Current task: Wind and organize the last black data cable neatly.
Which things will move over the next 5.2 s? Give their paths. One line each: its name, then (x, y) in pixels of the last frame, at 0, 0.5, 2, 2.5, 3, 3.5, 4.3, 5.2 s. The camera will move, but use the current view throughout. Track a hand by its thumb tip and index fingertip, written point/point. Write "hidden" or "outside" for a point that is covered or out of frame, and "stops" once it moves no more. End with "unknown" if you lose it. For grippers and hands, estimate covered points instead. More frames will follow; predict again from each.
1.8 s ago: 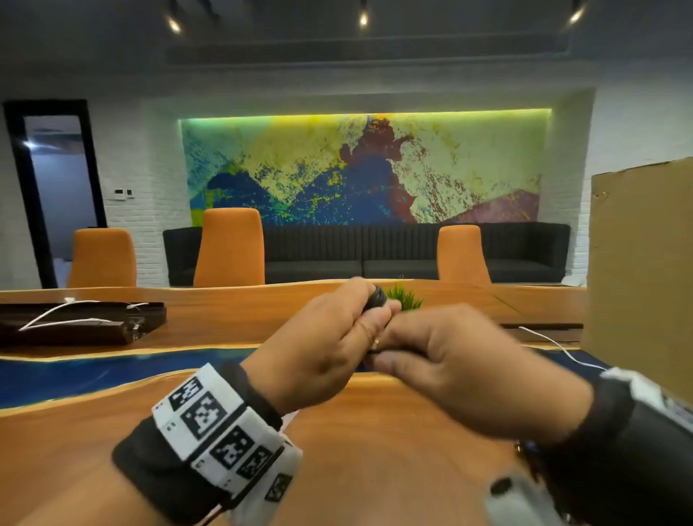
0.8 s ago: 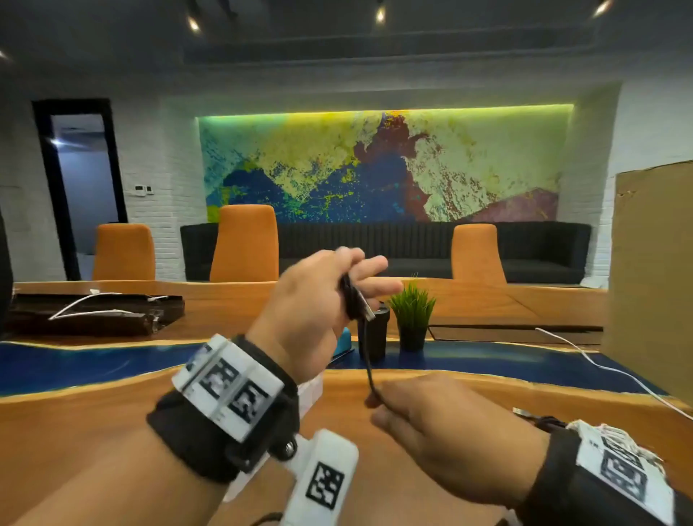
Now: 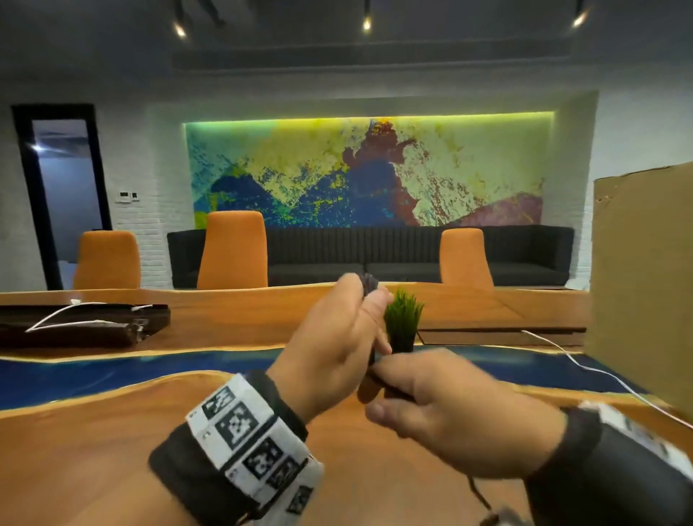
black braided USB cable: (370, 304) (368, 306) (369, 326) (347, 282) (381, 348) (386, 326) (388, 320) (399, 332)
left hand: (379, 288)/(382, 310) (351, 263)/(373, 288) (382, 302)/(388, 334) (335, 240)/(342, 254) (389, 303)/(390, 335) (374, 288)/(383, 320) (380, 315)/(388, 315) (385, 306)/(389, 326)
right hand: (361, 404)/(354, 403) (415, 327)/(396, 322) (379, 353)/(377, 370) (402, 344)/(391, 358) (395, 313)/(377, 310) (388, 301)/(376, 305) (401, 300)/(386, 301) (409, 298)/(403, 301)

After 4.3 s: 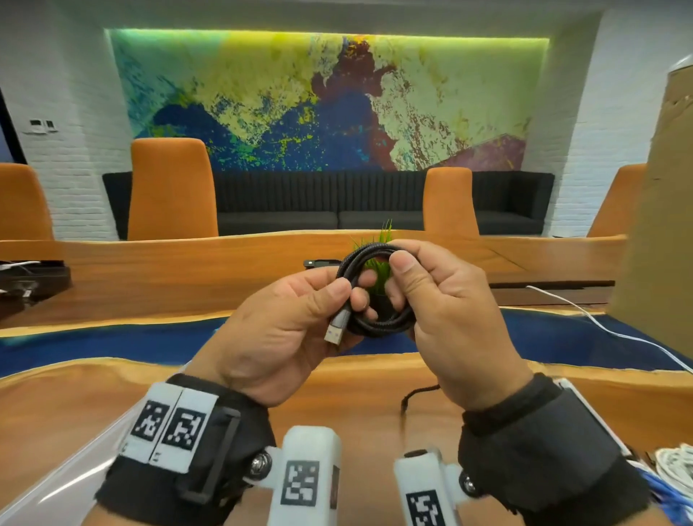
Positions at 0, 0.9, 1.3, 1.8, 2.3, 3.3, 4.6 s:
black braided USB cable: (375, 291) (396, 318) (380, 316) (366, 294) (363, 279) (325, 293) (354, 282)
left hand: (357, 282)/(374, 280) (370, 264)/(378, 307) (356, 255)/(366, 297) (342, 247)/(374, 266) (351, 260)/(376, 270) (305, 257)/(319, 285) (330, 253)/(344, 286)
right hand: (400, 250)/(370, 254) (417, 247)/(402, 252) (402, 261)/(391, 264) (381, 304)/(359, 310) (353, 295)/(340, 300) (447, 237)/(437, 262) (376, 284)/(370, 295)

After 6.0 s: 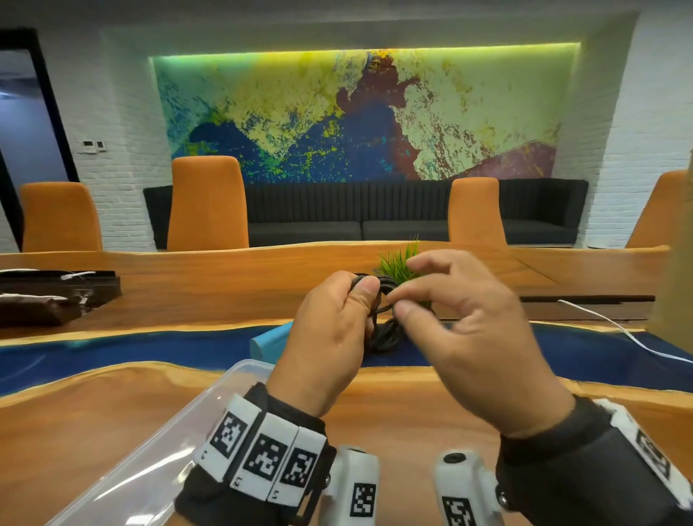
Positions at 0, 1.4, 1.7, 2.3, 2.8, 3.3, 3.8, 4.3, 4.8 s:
black braided USB cable: (380, 312) (397, 329) (389, 312) (393, 326) (396, 311) (435, 337) (431, 335) (432, 346) (414, 343)
left hand: (371, 275)/(375, 307) (392, 299)/(399, 297) (384, 285)/(379, 282) (381, 307)/(375, 280) (381, 287)/(382, 269) (415, 311)/(414, 296) (396, 299)/(416, 299) (415, 322)/(423, 297) (391, 302)/(396, 306)
right hand: (403, 304)/(390, 296) (414, 327)/(390, 326) (399, 314)/(388, 295) (415, 318)/(401, 305) (415, 311)/(409, 292) (441, 282)/(424, 289) (433, 293)/(423, 285) (420, 295)/(415, 296) (403, 311)/(396, 296)

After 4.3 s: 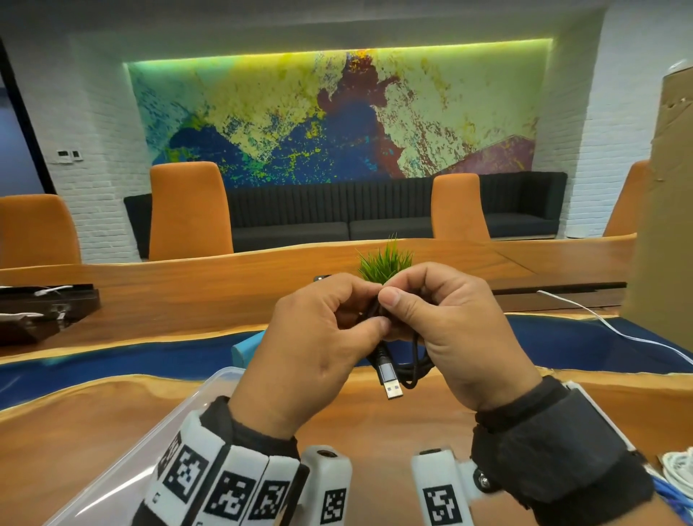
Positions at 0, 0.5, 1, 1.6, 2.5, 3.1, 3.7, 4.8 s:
black braided USB cable: (401, 345) (382, 343) (378, 337) (385, 343) (387, 329) (389, 341) (392, 344) (554, 455)
left hand: (384, 322)/(391, 297) (361, 303)/(365, 307) (351, 296)/(360, 303) (368, 302)/(364, 301) (369, 302)/(385, 300) (369, 286)/(383, 297) (376, 306)/(389, 297) (408, 324)/(409, 301)
right hand: (386, 295)/(384, 296) (372, 312)/(365, 297) (368, 307)/(374, 289) (362, 320)/(366, 293) (397, 287)/(379, 280) (394, 278)/(383, 293) (405, 291)/(394, 296) (557, 417)/(557, 412)

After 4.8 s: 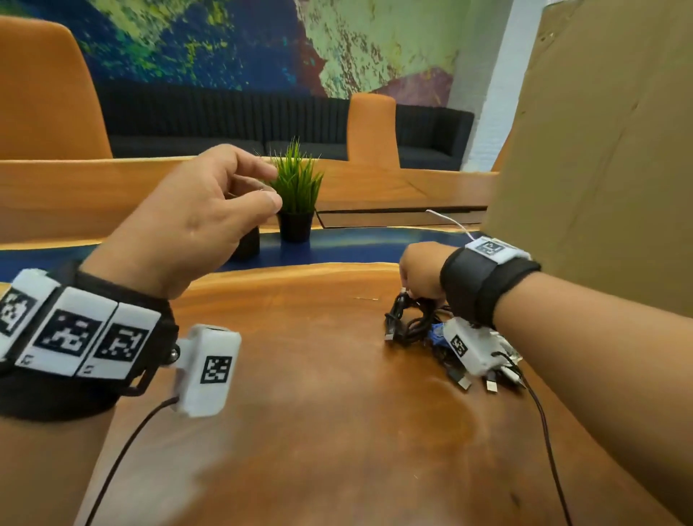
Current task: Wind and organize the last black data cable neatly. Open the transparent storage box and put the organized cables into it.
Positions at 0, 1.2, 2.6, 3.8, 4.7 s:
black braided USB cable: (405, 318) hidden (149, 374) stops
transparent storage box with hinged lid: hidden (255, 395) (218, 422) (220, 361) (233, 355)
left hand: (280, 195)/(283, 176) (222, 369)/(271, 325) (144, 324)/(151, 328) (130, 294)/(151, 300) (109, 304)/(131, 306)
right hand: (411, 291)/(413, 289) (332, 389)/(310, 339) (310, 365)/(311, 354) (323, 321)/(304, 319) (447, 297)/(445, 296)

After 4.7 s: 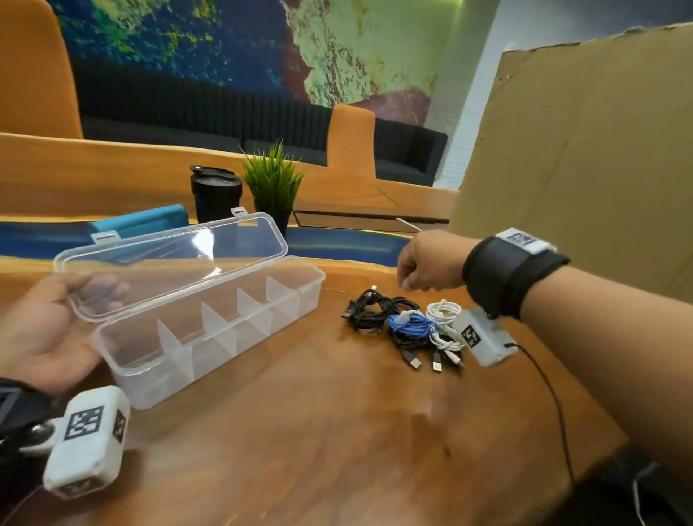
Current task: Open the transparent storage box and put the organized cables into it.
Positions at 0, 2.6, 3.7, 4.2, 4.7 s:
transparent storage box with hinged lid: (211, 325) (206, 325) (196, 330) (187, 329) (206, 325)
coiled blue cable: (409, 324) (402, 314) (281, 283) stops
coiled white cable: (443, 312) (443, 312) (443, 312) (444, 315) (426, 267)
left hand: (99, 270)/(117, 275) (73, 264)/(114, 271) (63, 257)/(96, 276) (40, 318)/(66, 320) (67, 262)/(101, 281)
right hand: (404, 288)/(403, 288) (415, 321)/(412, 314) (320, 231)/(320, 229) (443, 310)/(465, 315) (438, 264)/(441, 265)

